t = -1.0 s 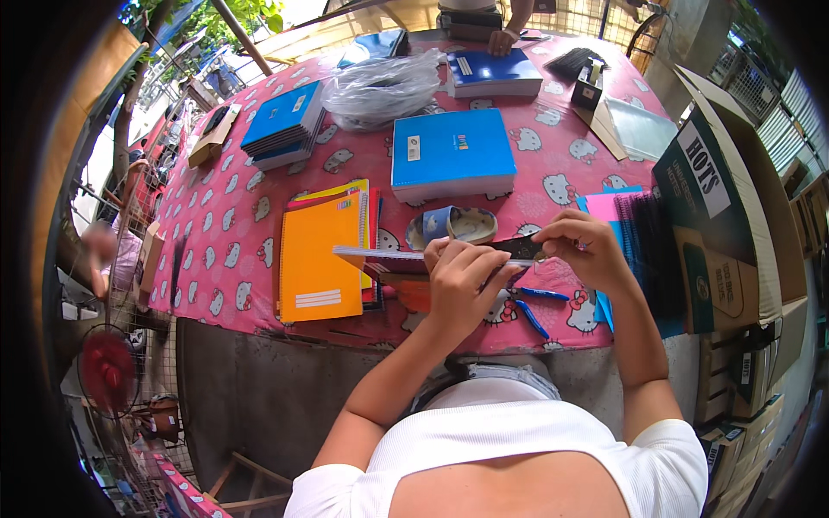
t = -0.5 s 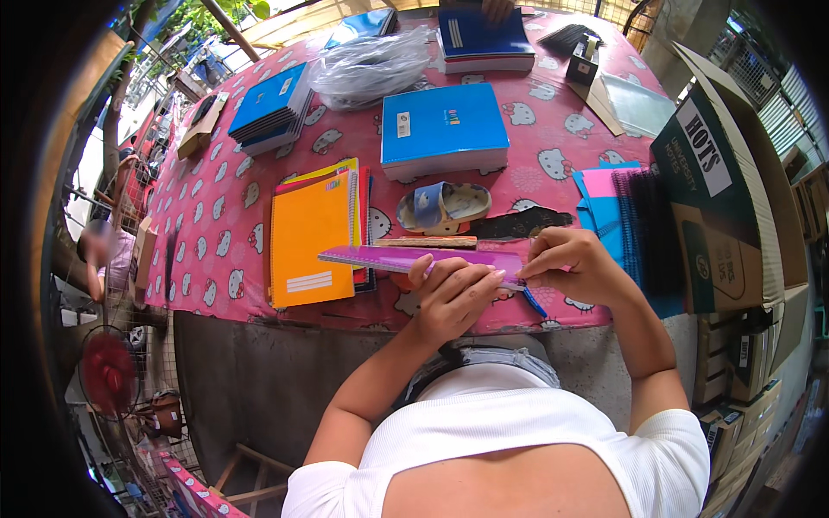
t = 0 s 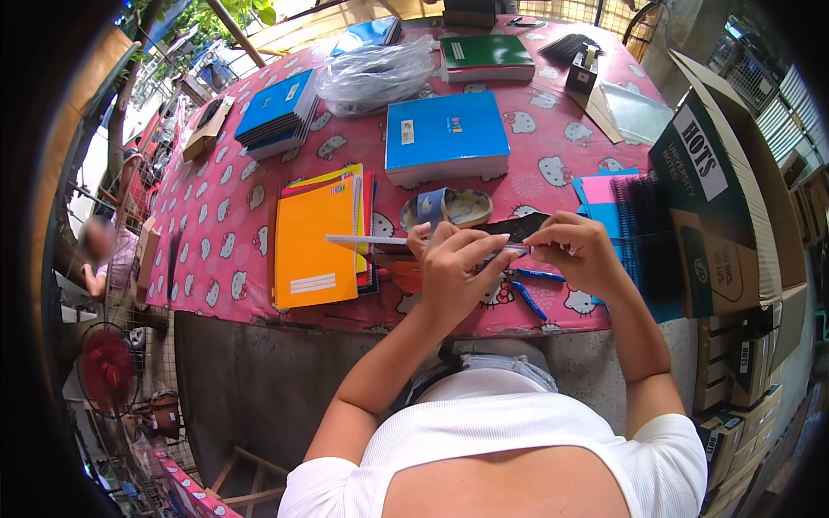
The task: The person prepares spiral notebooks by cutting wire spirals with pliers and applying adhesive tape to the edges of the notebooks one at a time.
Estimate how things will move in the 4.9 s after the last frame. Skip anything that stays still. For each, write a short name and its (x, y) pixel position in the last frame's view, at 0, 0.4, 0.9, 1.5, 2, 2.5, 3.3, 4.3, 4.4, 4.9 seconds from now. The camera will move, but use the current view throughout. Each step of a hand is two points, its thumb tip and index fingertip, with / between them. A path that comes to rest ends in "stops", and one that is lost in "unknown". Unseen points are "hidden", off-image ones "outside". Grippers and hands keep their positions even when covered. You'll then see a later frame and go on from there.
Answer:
purple spiral notebook: (421, 246) (416, 241) (413, 239) (412, 254) (414, 245) (436, 235) (453, 247) (438, 238) (443, 237) (449, 232)
small slipper with blue strap: (447, 208) (447, 208) (447, 208) (447, 208) (452, 185) (524, 197) (450, 199) (429, 195) (477, 201) (495, 189)
blue-handled pliers: (525, 284) (525, 284) (525, 284) (525, 284) (525, 284) (525, 284) (525, 284) (525, 284) (525, 284) (540, 308)
left hand: (510, 257)/(502, 237) (507, 240)/(497, 224) (496, 245)/(492, 228) (504, 266)/(493, 236) (493, 250)/(477, 229) (492, 249)/(469, 220) (426, 237)/(397, 224) (359, 234)/(348, 214) (356, 225)/(351, 209) (378, 203)/(374, 193)
right hand: (535, 253)/(529, 241) (539, 243)/(528, 223) (531, 235)/(529, 222) (515, 218)/(511, 206) (484, 200)/(484, 186) (540, 229)/(528, 191) (480, 209)/(457, 180) (476, 200)/(470, 181) (509, 213)/(510, 188) (540, 320)/(546, 291)

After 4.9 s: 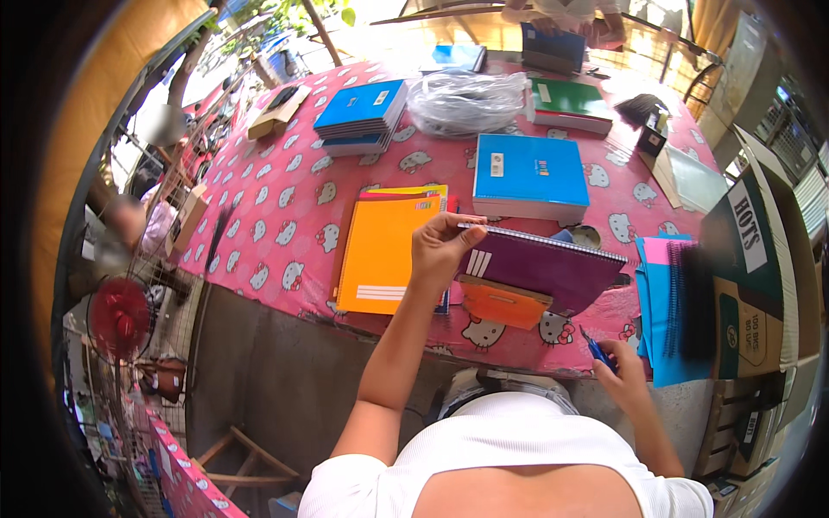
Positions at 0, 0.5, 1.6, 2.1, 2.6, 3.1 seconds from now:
purple spiral notebook: (541, 269) (574, 270) (415, 262) (423, 260) (410, 279) (391, 317)
blue-handled pliers: (598, 351) (563, 307) (584, 348) (584, 348) (584, 348) hidden
orange notebook stand: (504, 303) (504, 303) (534, 277) (537, 269) stops
stack of yellow and multicolored spiral notebooks: (391, 251) (391, 251) (391, 251) (399, 202) (412, 202) (409, 266)
left hand: (481, 229)/(478, 218) (541, 269)/(549, 251) (412, 239)/(378, 211) (379, 225)/(367, 237) (380, 258)/(385, 240) (349, 289)/(367, 226)
right hand: (596, 363)/(605, 337) (556, 326)/(577, 290) (542, 274)/(553, 234) (452, 225)/(459, 249) (439, 263)/(463, 255) (404, 362)/(464, 346)

